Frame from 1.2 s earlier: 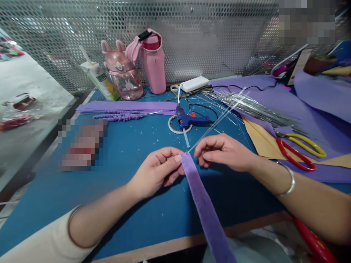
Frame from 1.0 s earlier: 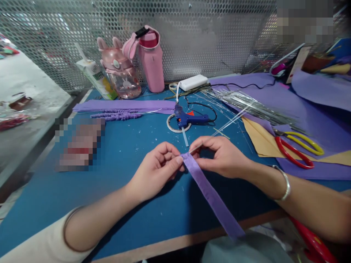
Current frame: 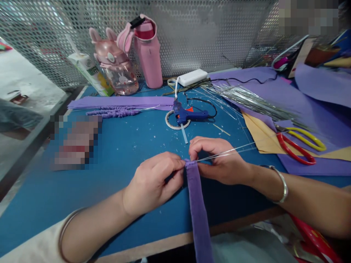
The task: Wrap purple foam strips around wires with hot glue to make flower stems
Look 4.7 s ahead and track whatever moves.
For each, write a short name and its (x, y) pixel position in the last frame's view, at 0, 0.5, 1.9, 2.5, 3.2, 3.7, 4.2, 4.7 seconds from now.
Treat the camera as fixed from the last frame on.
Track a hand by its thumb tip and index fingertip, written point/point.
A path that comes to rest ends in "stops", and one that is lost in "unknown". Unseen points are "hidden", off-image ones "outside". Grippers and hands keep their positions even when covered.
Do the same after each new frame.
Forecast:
wire stem wrapped with purple foam strip: (191, 165) (182, 162) (181, 157) (180, 158) (174, 149) stops
blue hot glue gun: (186, 114) (186, 114) (197, 102) (216, 109) (201, 134) (200, 137) (201, 139) (208, 131)
left hand: (181, 171)/(186, 171) (173, 164)/(177, 157) (174, 143)/(178, 134) (174, 152)/(179, 143) (164, 147)/(168, 147) stops
right hand: (191, 166)/(194, 164) (193, 156)/(190, 142) (196, 111)/(193, 105) (222, 113)/(210, 116) (207, 138)/(204, 143) (206, 144)/(206, 150) (207, 147)/(208, 150) (214, 139)/(209, 140)

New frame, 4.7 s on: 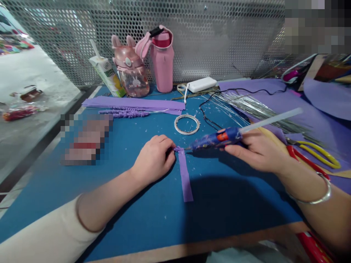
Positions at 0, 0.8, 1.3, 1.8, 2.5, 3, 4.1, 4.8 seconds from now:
wire stem wrapped with purple foam strip: (181, 153) (188, 160) (190, 154) (197, 167) (201, 175) (191, 162) (191, 159) (199, 167)
blue hot glue gun: (219, 139) (188, 123) (193, 124) stops
left hand: (173, 151)/(176, 150) (179, 160)/(190, 153) (186, 151)/(187, 165) (194, 165)/(192, 175) (202, 174)/(195, 177) (190, 162)/(194, 150) (187, 161)/(192, 157) (195, 165)/(196, 166)
right hand: (224, 147)/(218, 148) (197, 129)/(187, 118) (201, 151)/(195, 150) (199, 166)/(197, 163) (199, 176)/(201, 173) (198, 165)/(195, 150) (193, 162)/(190, 167) (199, 169)/(196, 164)

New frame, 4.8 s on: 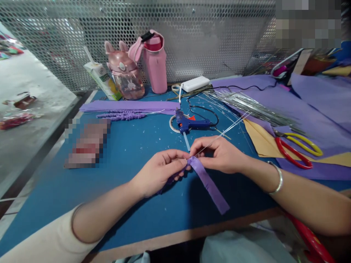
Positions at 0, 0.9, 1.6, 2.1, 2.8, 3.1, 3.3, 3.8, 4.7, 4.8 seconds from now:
wire stem wrapped with purple foam strip: (193, 162) (191, 162) (188, 165) (177, 157) (180, 149) (181, 148) stops
blue hot glue gun: (188, 123) (188, 123) (188, 123) (186, 124) (186, 122) (199, 108) (217, 98) (214, 129) (208, 136) (207, 136)
left hand: (190, 160)/(191, 161) (183, 164)/(179, 163) (181, 166)/(184, 165) (172, 152)/(177, 151) (176, 144)/(179, 132) (177, 143)/(181, 132) (178, 140)/(181, 132) (177, 145)/(182, 144) stops
right hand: (193, 163)/(191, 160) (191, 164)/(190, 160) (201, 142)/(198, 125) (207, 126)/(203, 122) (193, 128)/(187, 119) (202, 115)/(201, 120) (216, 104)/(206, 107) (220, 133)/(225, 142) (214, 140)/(221, 149) (213, 140)/(221, 149)

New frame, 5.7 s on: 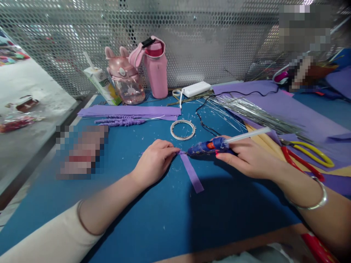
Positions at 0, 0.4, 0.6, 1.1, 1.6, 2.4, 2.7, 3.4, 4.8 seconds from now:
wire stem wrapped with purple foam strip: (183, 156) (183, 156) (182, 154) (152, 167) (187, 148) (188, 161) (189, 163) (184, 156) (185, 155)
blue hot glue gun: (212, 147) (214, 150) (216, 131) (194, 127) (188, 127) stops
left hand: (176, 154)/(181, 151) (176, 154)/(181, 152) (173, 153)/(179, 145) (145, 166)/(146, 171) (183, 146)/(180, 155) (185, 159)/(182, 173) (184, 165)/(184, 174) (176, 150)/(186, 148) (178, 151)/(182, 148)
right hand: (219, 154)/(219, 156) (224, 154)/(218, 155) (226, 137)/(216, 138) (202, 131)/(194, 121) (202, 135)/(193, 135) (188, 162)/(188, 159) (187, 164)/(189, 160) (197, 159)/(187, 155) (196, 142)/(198, 153)

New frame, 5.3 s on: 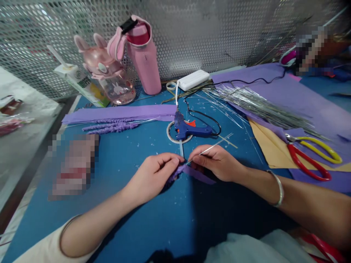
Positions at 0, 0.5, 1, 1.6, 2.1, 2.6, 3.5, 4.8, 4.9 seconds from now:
wire stem wrapped with purple foam strip: (184, 168) (188, 179) (195, 191) (185, 183) (186, 183) (186, 183) (184, 170) stops
blue hot glue gun: (187, 129) (187, 129) (187, 129) (187, 129) (183, 127) (196, 134) (217, 145) (212, 159) (213, 161)
left hand: (180, 159)/(185, 165) (188, 177)/(186, 186) (186, 192)/(179, 179) (173, 183)/(183, 179) (174, 183)/(184, 177) (173, 181)/(184, 171) (178, 166)/(180, 162) (179, 168)/(182, 166) (179, 168)/(182, 166)
right hand: (192, 159)/(190, 165) (192, 170)/(189, 172) (231, 180)/(212, 176) (224, 127)/(215, 125) (193, 135)/(185, 126) (197, 144)/(195, 134) (222, 154)/(216, 155) (217, 168)/(214, 165) (218, 169)/(220, 168)

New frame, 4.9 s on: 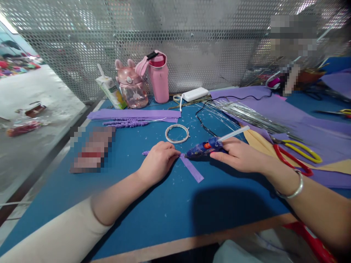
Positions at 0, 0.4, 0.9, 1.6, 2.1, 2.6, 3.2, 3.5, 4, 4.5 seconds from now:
wire stem wrapped with purple foam strip: (183, 158) (182, 156) (186, 156) (191, 158) (187, 154) (189, 157) (187, 159) (190, 164) (189, 156) (189, 156)
blue hot glue gun: (207, 148) (217, 137) (209, 124) (184, 127) (190, 130) stops
left hand: (179, 155)/(181, 156) (177, 154)/(177, 147) (177, 156)/(180, 152) (185, 164)/(188, 157) (185, 154)/(187, 162) (187, 158)/(191, 162) (184, 165)/(190, 160) (186, 157)/(193, 156) (188, 156)/(190, 158) (186, 154)/(186, 157)
right hand: (211, 152)/(213, 157) (221, 143)/(219, 149) (212, 131)/(208, 117) (198, 134)/(188, 129) (201, 143)/(196, 157) (195, 163)/(191, 165) (196, 158)/(196, 167) (192, 170)/(191, 162) (198, 155)/(195, 164) (192, 156)/(191, 166)

